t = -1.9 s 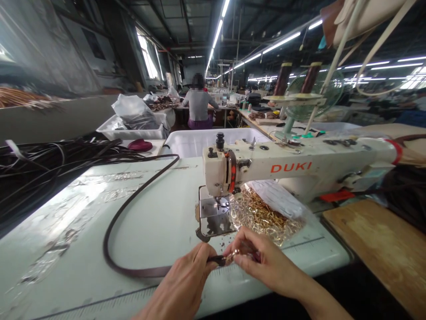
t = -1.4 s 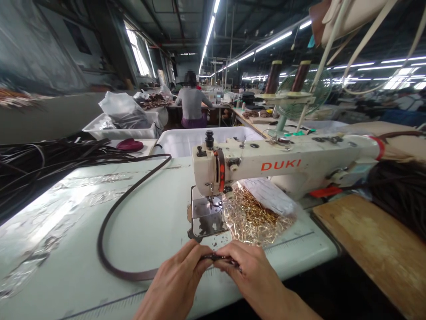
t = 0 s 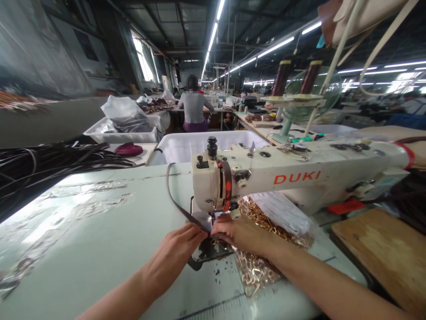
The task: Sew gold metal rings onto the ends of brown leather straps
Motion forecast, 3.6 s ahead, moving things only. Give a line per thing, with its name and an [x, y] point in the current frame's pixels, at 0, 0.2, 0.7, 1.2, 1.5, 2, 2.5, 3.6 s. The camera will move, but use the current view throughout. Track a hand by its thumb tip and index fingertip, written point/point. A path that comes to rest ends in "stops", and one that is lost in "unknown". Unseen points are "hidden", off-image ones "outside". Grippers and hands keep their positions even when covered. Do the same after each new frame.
brown leather strap: [174, 201] [189, 198] [213, 228] [213, 224] [213, 224] [214, 220] [211, 219] [207, 218]
left hand: [203, 240]/[212, 238] [207, 240]/[213, 239] [208, 229]/[217, 225] [204, 227]/[215, 225] [203, 224]/[213, 223] [206, 217]/[208, 219] [207, 217]/[210, 221] [206, 218]/[215, 214]
right hand: [217, 237]/[212, 238] [219, 237]/[214, 238] [223, 233]/[218, 232] [228, 230]/[221, 232] [230, 222]/[230, 228] [226, 219]/[226, 222] [226, 233]/[222, 235] [220, 234]/[214, 224]

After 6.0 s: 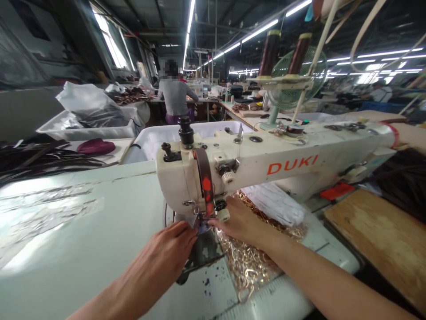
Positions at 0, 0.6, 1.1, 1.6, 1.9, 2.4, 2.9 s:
brown leather strap: [166, 216] [212, 274] [155, 238] stops
left hand: [193, 239]/[201, 237] [201, 271]/[206, 237] [197, 266]/[205, 239] stops

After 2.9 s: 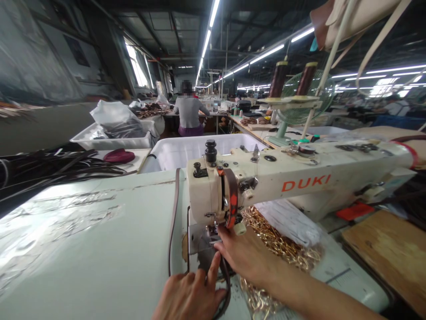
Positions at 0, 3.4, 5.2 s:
brown leather strap: [170, 249] [152, 248] [223, 283]
left hand: [209, 283]/[218, 254] [218, 271]/[217, 254] [203, 286]/[222, 262]

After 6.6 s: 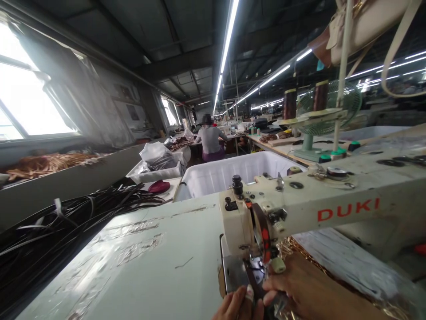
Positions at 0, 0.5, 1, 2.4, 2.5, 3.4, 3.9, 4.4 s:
brown leather strap: hidden outside outside [257, 294] [257, 292] [244, 265] [203, 245] hidden

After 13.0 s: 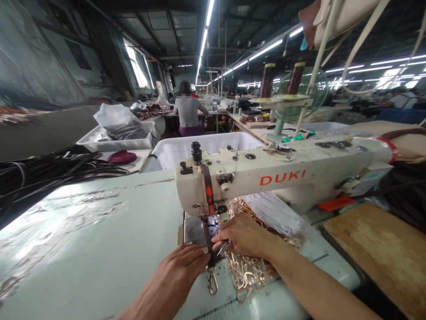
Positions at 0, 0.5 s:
brown leather strap: [208, 242] [205, 232]
left hand: [206, 264]/[214, 257] [202, 232]/[208, 232]

